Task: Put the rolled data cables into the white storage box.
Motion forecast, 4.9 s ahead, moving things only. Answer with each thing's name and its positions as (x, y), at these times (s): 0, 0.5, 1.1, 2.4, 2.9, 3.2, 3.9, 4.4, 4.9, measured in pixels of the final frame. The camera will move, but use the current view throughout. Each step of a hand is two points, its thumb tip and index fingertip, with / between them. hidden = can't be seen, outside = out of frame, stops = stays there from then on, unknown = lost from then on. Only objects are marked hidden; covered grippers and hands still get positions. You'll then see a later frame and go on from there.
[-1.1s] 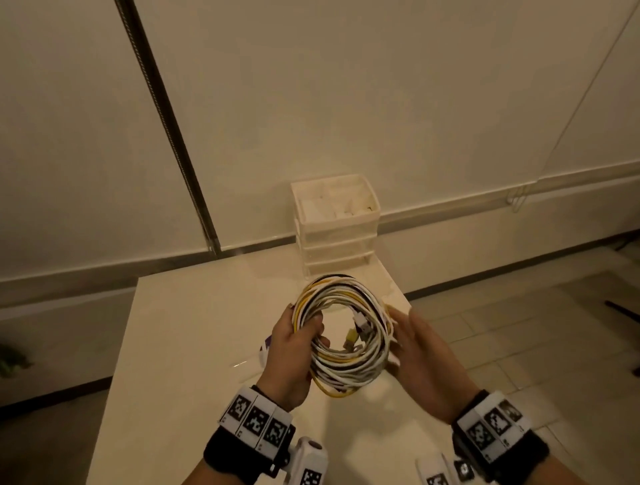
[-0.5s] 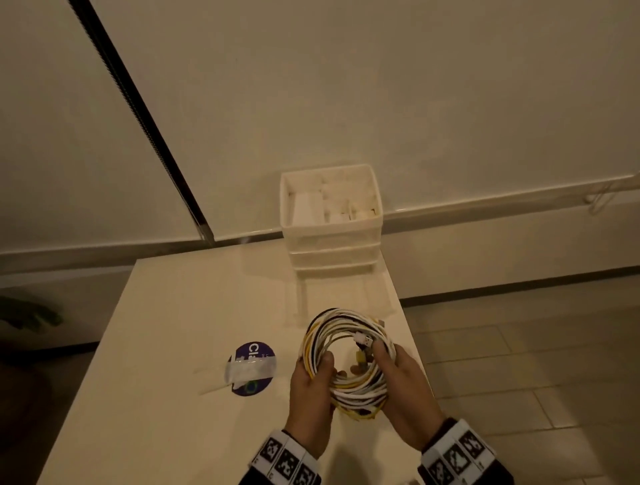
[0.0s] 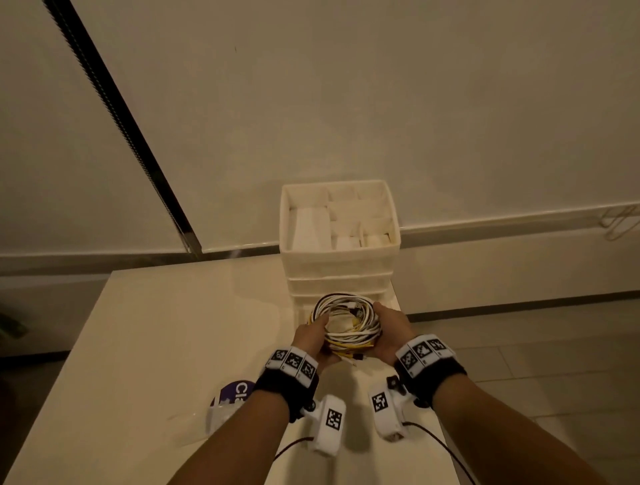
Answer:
left hand: (333, 314)/(338, 326) (325, 312)/(329, 325) (336, 330)/(327, 301) (298, 359)/(288, 288) (302, 355)/(291, 285) (301, 353)/(289, 285) (308, 349)/(294, 287) (313, 348)/(298, 286) (314, 336)/(296, 283)
right hand: (367, 306)/(353, 313) (369, 306)/(368, 317) (358, 315)/(365, 293) (389, 352)/(386, 286) (389, 346)/(380, 280) (387, 346)/(379, 280) (373, 346)/(373, 281) (381, 343)/(374, 288) (378, 333)/(373, 295)

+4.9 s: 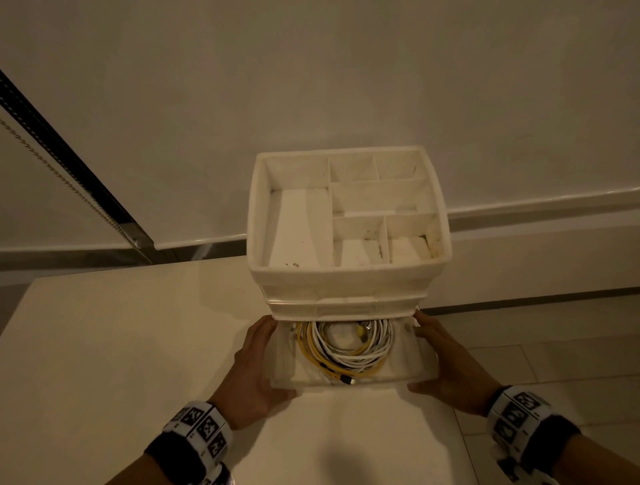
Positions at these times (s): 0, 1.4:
translucent plastic drawer of the white storage box: (352, 355) (346, 324)
left hand: (309, 399)/(282, 313) (296, 324)/(281, 320)
right hand: (405, 390)/(398, 329) (399, 318)/(407, 304)

